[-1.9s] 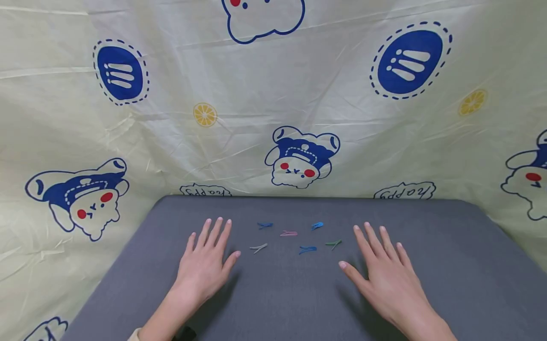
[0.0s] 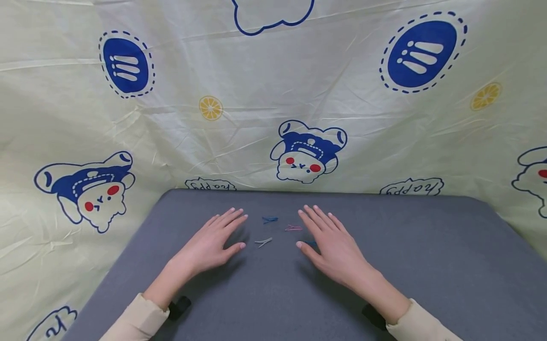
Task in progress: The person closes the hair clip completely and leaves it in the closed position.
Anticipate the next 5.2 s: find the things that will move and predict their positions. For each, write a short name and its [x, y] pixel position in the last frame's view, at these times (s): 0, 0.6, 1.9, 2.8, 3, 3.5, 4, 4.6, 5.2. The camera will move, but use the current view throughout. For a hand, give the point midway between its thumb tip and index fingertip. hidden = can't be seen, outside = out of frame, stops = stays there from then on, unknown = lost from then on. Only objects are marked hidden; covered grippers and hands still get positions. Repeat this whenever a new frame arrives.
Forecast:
white snap hair clip: [264, 242] [264, 242] [264, 242] [264, 242] [264, 242] [262, 242] [263, 242] [268, 239] [277, 235]
left hand: [256, 229] [256, 230] [258, 233] [259, 238] [259, 239] [259, 239] [259, 239] [261, 237] [269, 235]
right hand: [307, 228] [300, 225] [287, 228] [279, 234] [278, 236] [276, 238] [277, 239] [280, 237] [290, 235]

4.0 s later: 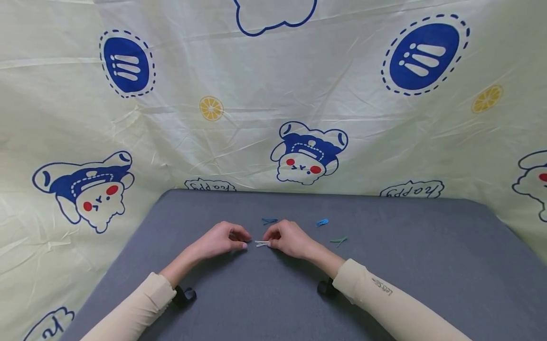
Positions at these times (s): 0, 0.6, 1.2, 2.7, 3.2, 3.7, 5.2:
white snap hair clip: [263, 243] [268, 241] [277, 237] [308, 250] [312, 260] [311, 264] [307, 269]
left hand: [259, 240] [261, 239] [269, 237] [298, 248] [306, 256] [311, 260] [313, 267]
right hand: [277, 240] [280, 239] [290, 237] [322, 251] [325, 259] [325, 263] [320, 268]

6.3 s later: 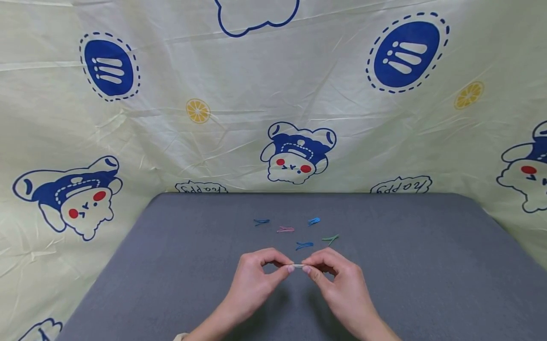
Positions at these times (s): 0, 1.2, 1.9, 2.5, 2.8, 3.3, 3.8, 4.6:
white snap hair clip: [298, 265] [295, 263] [287, 258] [279, 252] [274, 249] [266, 247] [261, 247] [261, 253]
left hand: [304, 265] [301, 263] [295, 258] [286, 253] [280, 250] [271, 246] [267, 249] [265, 253]
right hand: [311, 265] [308, 262] [300, 256] [293, 251] [288, 247] [279, 246] [275, 247] [273, 254]

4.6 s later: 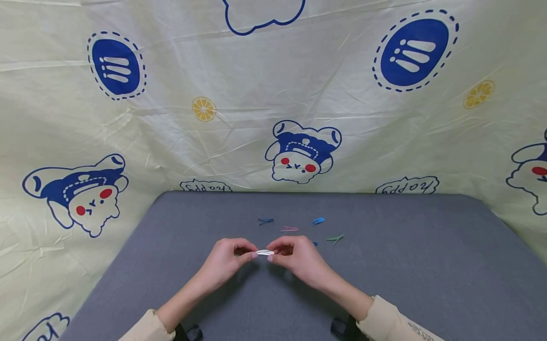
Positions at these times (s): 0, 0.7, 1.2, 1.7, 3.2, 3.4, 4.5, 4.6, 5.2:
white snap hair clip: [265, 252] [263, 256] [263, 259] [263, 262] stops
left hand: [269, 252] [267, 257] [266, 260] [267, 262] [266, 263] [267, 260] [286, 232] stops
right hand: [277, 253] [276, 257] [276, 259] [277, 262] [277, 265] [279, 263] [300, 227] stops

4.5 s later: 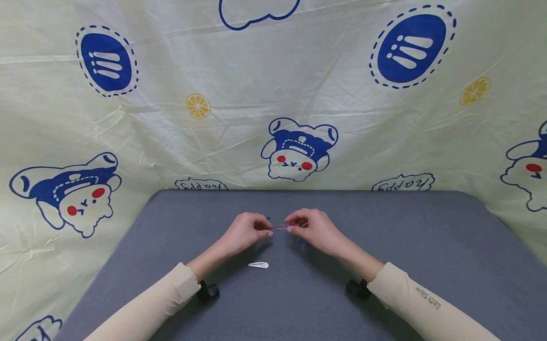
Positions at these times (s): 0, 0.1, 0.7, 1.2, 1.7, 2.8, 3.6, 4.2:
pink snap hair clip: [284, 227] [284, 227] [284, 227] [284, 227] [285, 229] [285, 226] [288, 228] [292, 236]
right hand: [296, 225] [297, 223] [300, 223] [299, 225] [298, 227] [299, 225] [303, 228] [307, 234]

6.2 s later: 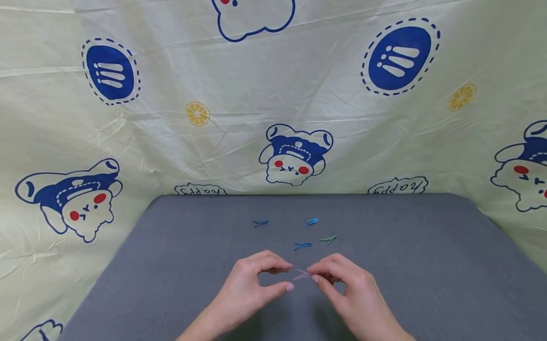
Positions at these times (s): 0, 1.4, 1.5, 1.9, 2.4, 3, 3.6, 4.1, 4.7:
pink snap hair clip: [303, 275] [298, 275] [298, 276] [299, 277] [297, 279] [296, 285] [295, 278] [292, 273] [288, 263]
left hand: [304, 276] [302, 278] [303, 278] [303, 278] [302, 280] [300, 283] [299, 277] [294, 270] [288, 262]
right hand: [318, 274] [314, 275] [314, 275] [314, 275] [314, 278] [311, 283] [312, 276] [307, 268] [299, 264]

